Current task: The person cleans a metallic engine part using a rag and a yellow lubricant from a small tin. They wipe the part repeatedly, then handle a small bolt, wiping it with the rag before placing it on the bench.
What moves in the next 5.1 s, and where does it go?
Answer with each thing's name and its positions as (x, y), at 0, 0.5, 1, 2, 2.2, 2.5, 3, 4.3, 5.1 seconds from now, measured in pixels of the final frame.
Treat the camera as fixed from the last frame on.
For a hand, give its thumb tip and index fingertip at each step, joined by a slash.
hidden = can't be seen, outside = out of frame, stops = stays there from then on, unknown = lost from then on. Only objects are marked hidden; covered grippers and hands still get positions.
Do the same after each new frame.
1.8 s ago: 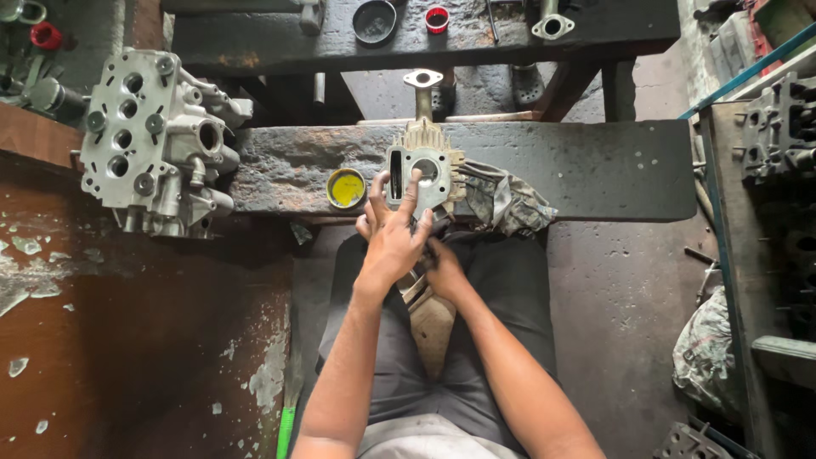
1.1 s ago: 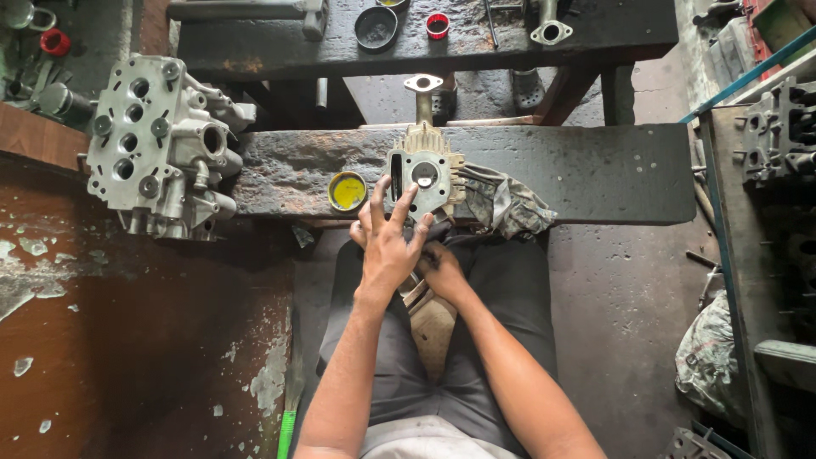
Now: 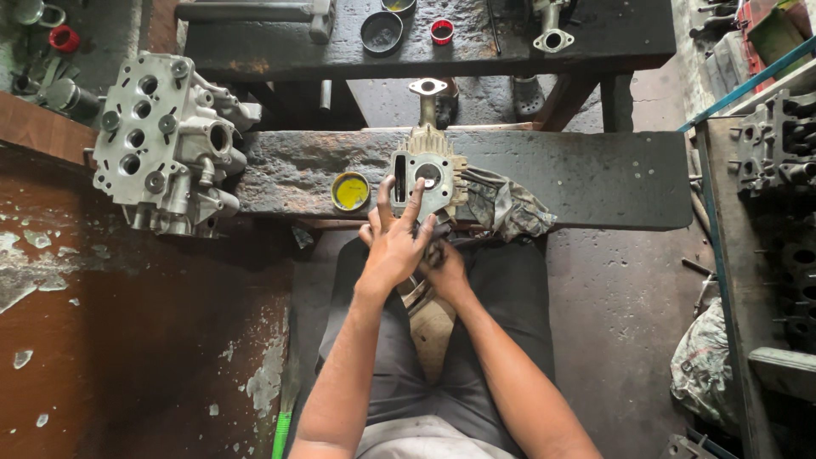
left hand: (432, 223)/(423, 184) (433, 221)/(427, 184) (464, 228)/(458, 198) (510, 206)/(502, 192) (498, 265)/(483, 242) (415, 254)/(399, 239) (431, 246)/(423, 245) (435, 246)/(433, 236) (434, 245)/(433, 232)
right hand: (418, 262)/(428, 256) (417, 262)/(420, 239) (419, 252)/(436, 228) (408, 260)/(415, 253) (411, 259)/(422, 244) (421, 263)/(421, 238) (422, 274)/(426, 256) outside outside

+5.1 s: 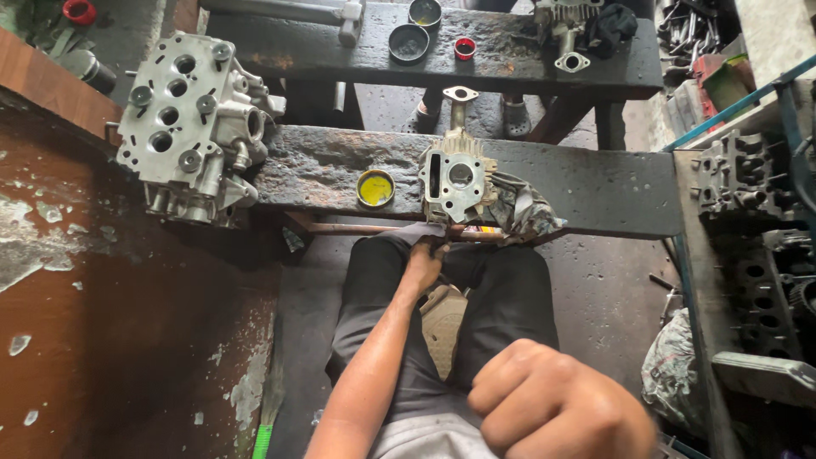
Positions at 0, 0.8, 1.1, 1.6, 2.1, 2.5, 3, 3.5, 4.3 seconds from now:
thin black rod: (445, 238) (443, 235) (444, 237) (440, 240) (438, 239) (441, 240) (440, 239) (436, 245) (428, 250)
left hand: (444, 247)/(441, 234) (443, 244)/(443, 237) (446, 252)/(438, 246) (442, 251)/(437, 244) (441, 252)/(437, 246) (442, 255)/(435, 248) (441, 253)/(433, 238) (417, 248)/(404, 236) (437, 244)/(426, 236)
right hand: outside/(571, 435) outside/(559, 456) (456, 412)/(445, 406) (438, 282)/(441, 277) (436, 273)/(439, 249) (438, 269)/(447, 241) (444, 268)/(450, 236) (441, 267)/(443, 237) (428, 247)/(421, 246)

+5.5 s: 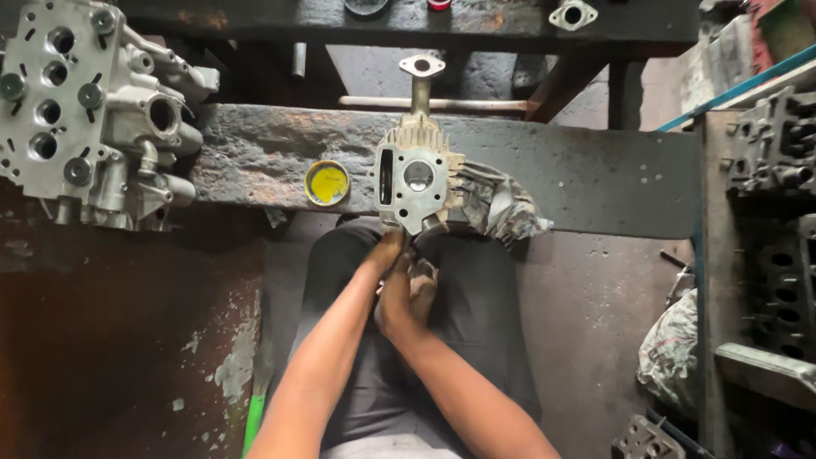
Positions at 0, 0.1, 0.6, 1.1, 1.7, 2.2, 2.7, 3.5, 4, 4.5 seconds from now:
thin black rod: (407, 245) (406, 249) (416, 246) (432, 244) (416, 246) (419, 244) (419, 243) (421, 238) stops
left hand: (418, 240)/(417, 230) (417, 253)/(418, 241) (420, 264)/(422, 254) (428, 272)/(430, 262) (417, 244)/(413, 242) (419, 227)/(423, 230) (416, 229)/(422, 232) (420, 228)/(427, 231) (419, 223)/(427, 226) (419, 218)/(427, 220)
right hand: (403, 243)/(397, 240) (418, 233)/(411, 230) (436, 221)/(428, 217) (450, 212)/(442, 208) (414, 240)/(409, 236) (408, 247)/(403, 243) (408, 242)/(404, 238) (420, 239)/(416, 235) (412, 248)/(408, 243) (410, 243)/(407, 238)

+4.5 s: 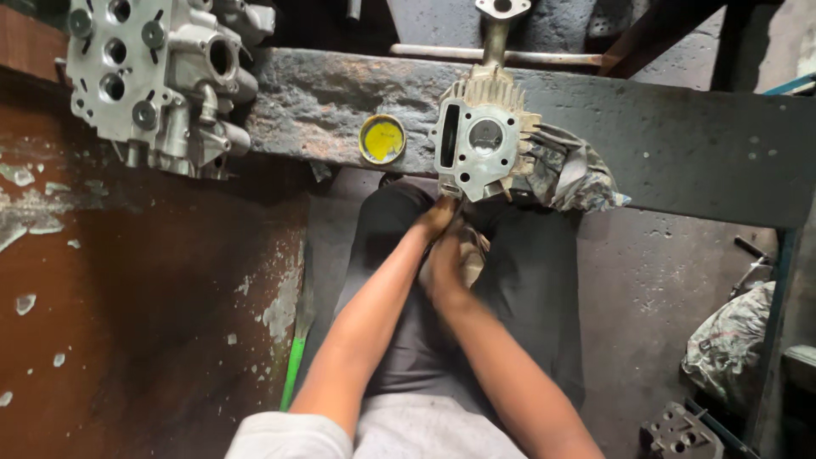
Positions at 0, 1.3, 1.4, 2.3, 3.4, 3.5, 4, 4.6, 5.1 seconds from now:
left hand: (456, 194)/(464, 197) (459, 191)/(469, 192) (459, 194)/(468, 194) (454, 191)/(457, 184) (407, 167)/(384, 153) (407, 167)/(385, 154) (409, 167)/(385, 155) (412, 170)/(379, 151) (493, 214)/(479, 175)
right hand: (447, 220)/(443, 215) (453, 213)/(451, 208) (455, 210)/(452, 205) (442, 216)/(440, 211) (497, 226)/(491, 217) (490, 222)/(484, 215) (473, 226)/(470, 213) (471, 237)/(472, 216) (471, 237)/(471, 210)

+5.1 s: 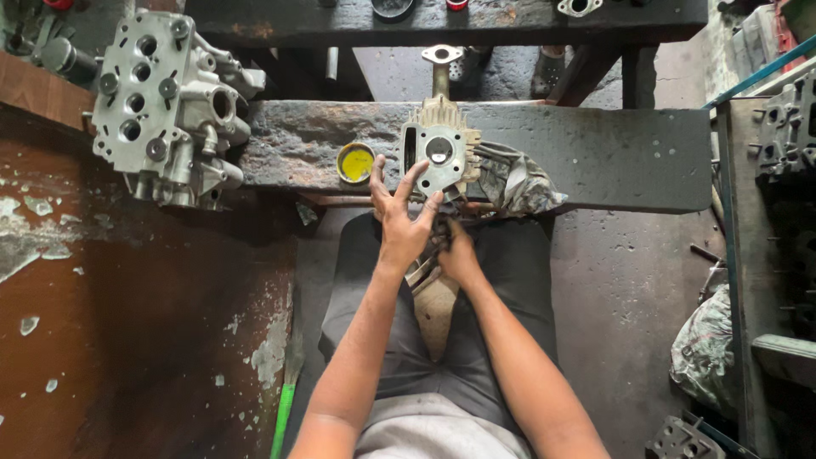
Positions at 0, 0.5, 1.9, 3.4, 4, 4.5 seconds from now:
left hand: (439, 196)/(423, 164) (443, 197)/(431, 162) (442, 200)/(434, 161) (461, 237)/(443, 225) (440, 223)/(432, 220) (443, 230)/(425, 221)
right hand: (438, 243)/(435, 220) (431, 243)/(441, 231) (429, 245)/(431, 235) (429, 241)/(435, 225) (428, 252)/(434, 237) (457, 229)/(459, 226)

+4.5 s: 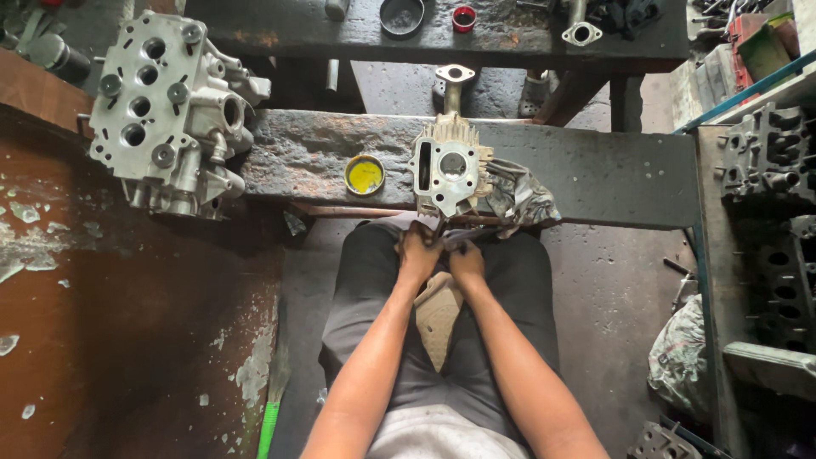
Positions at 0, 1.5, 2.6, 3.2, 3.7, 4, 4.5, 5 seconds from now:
thin black rod: (440, 229) (438, 241) (427, 245) (436, 243) (440, 247) (426, 247) stops
left hand: (444, 246)/(426, 237) (422, 246)/(440, 253) (421, 224)/(431, 232) (423, 251)/(437, 256) unknown
right hand: (454, 245)/(455, 241) (446, 221)/(447, 219) (415, 248)/(416, 244) (453, 214)/(453, 212) (457, 215)/(456, 213) (425, 244)/(425, 241) (438, 229)/(438, 227) (441, 223)/(440, 221)

